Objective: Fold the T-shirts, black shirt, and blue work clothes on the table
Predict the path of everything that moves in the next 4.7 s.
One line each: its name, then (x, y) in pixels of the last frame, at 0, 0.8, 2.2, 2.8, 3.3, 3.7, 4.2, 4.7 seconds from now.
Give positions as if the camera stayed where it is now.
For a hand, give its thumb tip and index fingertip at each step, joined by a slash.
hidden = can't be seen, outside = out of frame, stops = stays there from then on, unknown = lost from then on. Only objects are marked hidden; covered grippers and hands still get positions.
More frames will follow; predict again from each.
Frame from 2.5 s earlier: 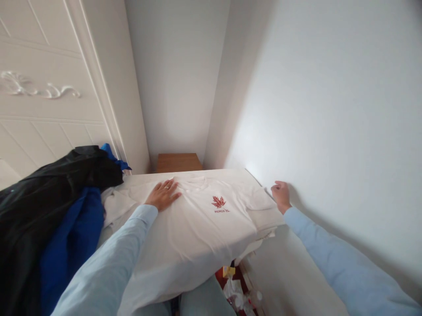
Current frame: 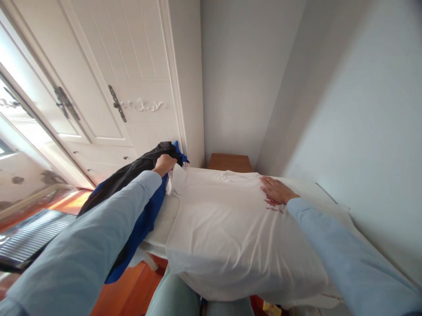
left hand: (180, 159)/(177, 162) (205, 195)/(206, 185) (218, 189)/(217, 181) stops
right hand: (262, 188)/(259, 179) (263, 188)/(259, 180) (317, 185)/(317, 188) (265, 213)/(262, 198) (277, 201)/(275, 191) (260, 194)/(259, 186) (256, 209)/(251, 196) (253, 207)/(247, 191)

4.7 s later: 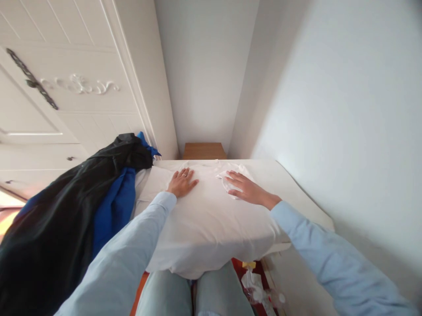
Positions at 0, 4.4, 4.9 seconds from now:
white T-shirt with red logo: (211, 212) (208, 194) (204, 194)
left hand: (197, 180)/(193, 171) (162, 161)/(159, 159) (160, 161)/(156, 158)
right hand: (229, 190)/(223, 177) (240, 155)/(240, 157) (238, 153)/(239, 156)

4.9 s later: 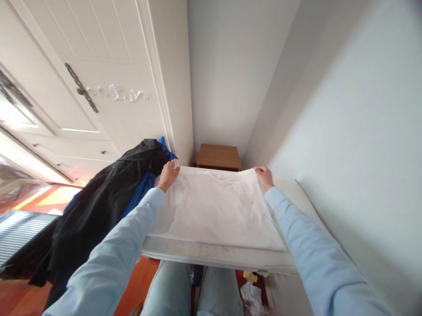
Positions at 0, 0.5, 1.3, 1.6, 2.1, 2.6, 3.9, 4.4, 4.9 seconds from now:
left hand: (178, 168)/(175, 164) (173, 171)/(173, 167) (202, 182)/(199, 172) (201, 183)/(199, 172) (192, 178)/(189, 171) (189, 179)/(187, 172) (189, 179)/(187, 171) (200, 200)/(196, 185) (178, 200)/(174, 190)
right hand: (254, 168)/(255, 171) (259, 172)/(259, 174) (232, 183)/(232, 175) (245, 181)/(246, 174) (229, 174)/(227, 175) (229, 175)/(229, 176) (257, 179)/(257, 172) (235, 206)/(234, 193) (259, 207)/(259, 195)

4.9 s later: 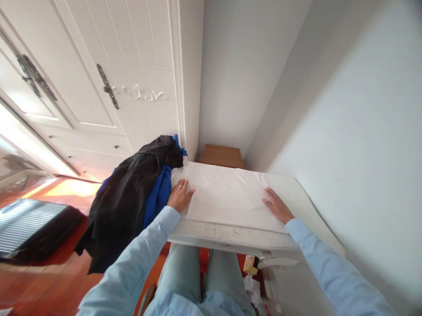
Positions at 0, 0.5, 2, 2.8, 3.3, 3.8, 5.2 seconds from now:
white T-shirt with red logo: (226, 196) (227, 197) (229, 199) (252, 212) (252, 212) (278, 214) (275, 211)
left hand: (192, 190)/(188, 181) (182, 192)/(185, 189) (215, 202)/(206, 191) (234, 195)/(232, 184) (236, 201)/(234, 190) (257, 217)/(254, 203) (268, 247)/(259, 227)
right hand: (263, 200)/(263, 189) (277, 209)/(273, 200) (247, 191)/(246, 182) (267, 216)/(273, 215) (243, 194)/(242, 185) (270, 192)/(271, 185) (255, 171)/(255, 170)

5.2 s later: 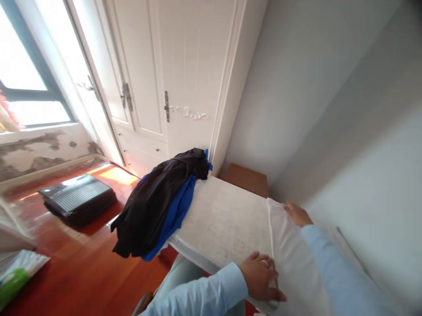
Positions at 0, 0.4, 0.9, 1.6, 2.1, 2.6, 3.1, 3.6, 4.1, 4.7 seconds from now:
white T-shirt with red logo: (305, 262) (338, 298) stops
black shirt: (158, 195) (157, 186) (148, 225) (175, 242) (219, 261) (226, 266) (227, 259) (236, 231) (230, 244) (230, 249)
left hand: (289, 306)/(280, 275) (166, 199)/(164, 190) (150, 243)/(139, 255) (173, 224)/(176, 199) (179, 222)/(173, 232) (208, 222)/(213, 214) (209, 202)/(205, 203) (205, 164)/(200, 164) (195, 185)/(192, 181) (203, 171)/(195, 172)
right hand: (283, 205)/(283, 203) (227, 216)/(225, 211) (188, 185)/(185, 188) (237, 259)/(235, 249) (332, 243)/(338, 237) (304, 256)/(308, 248) (270, 224)/(267, 224) (368, 248)/(381, 249) (310, 229)/(312, 221) (243, 221)/(242, 213)

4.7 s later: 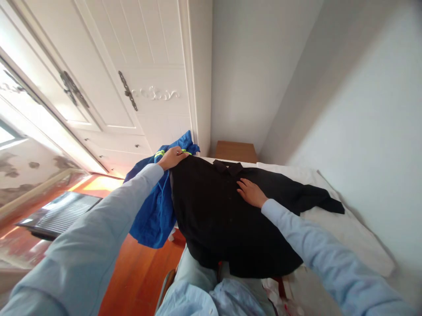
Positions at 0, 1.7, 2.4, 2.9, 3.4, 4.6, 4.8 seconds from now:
black shirt: (231, 215) (223, 218) (220, 213) (227, 212) (228, 215) (230, 211) (230, 211)
left hand: (188, 153)/(181, 156) (160, 169)/(155, 164) (150, 159)/(142, 167) (199, 157)/(197, 148) (245, 181)/(237, 169) stops
right hand: (238, 189)/(236, 182) (224, 177)/(222, 169) (222, 172)/(224, 166) (326, 195)/(332, 192) (326, 191)/(329, 194) (303, 166)/(305, 167) (276, 160)/(277, 160)

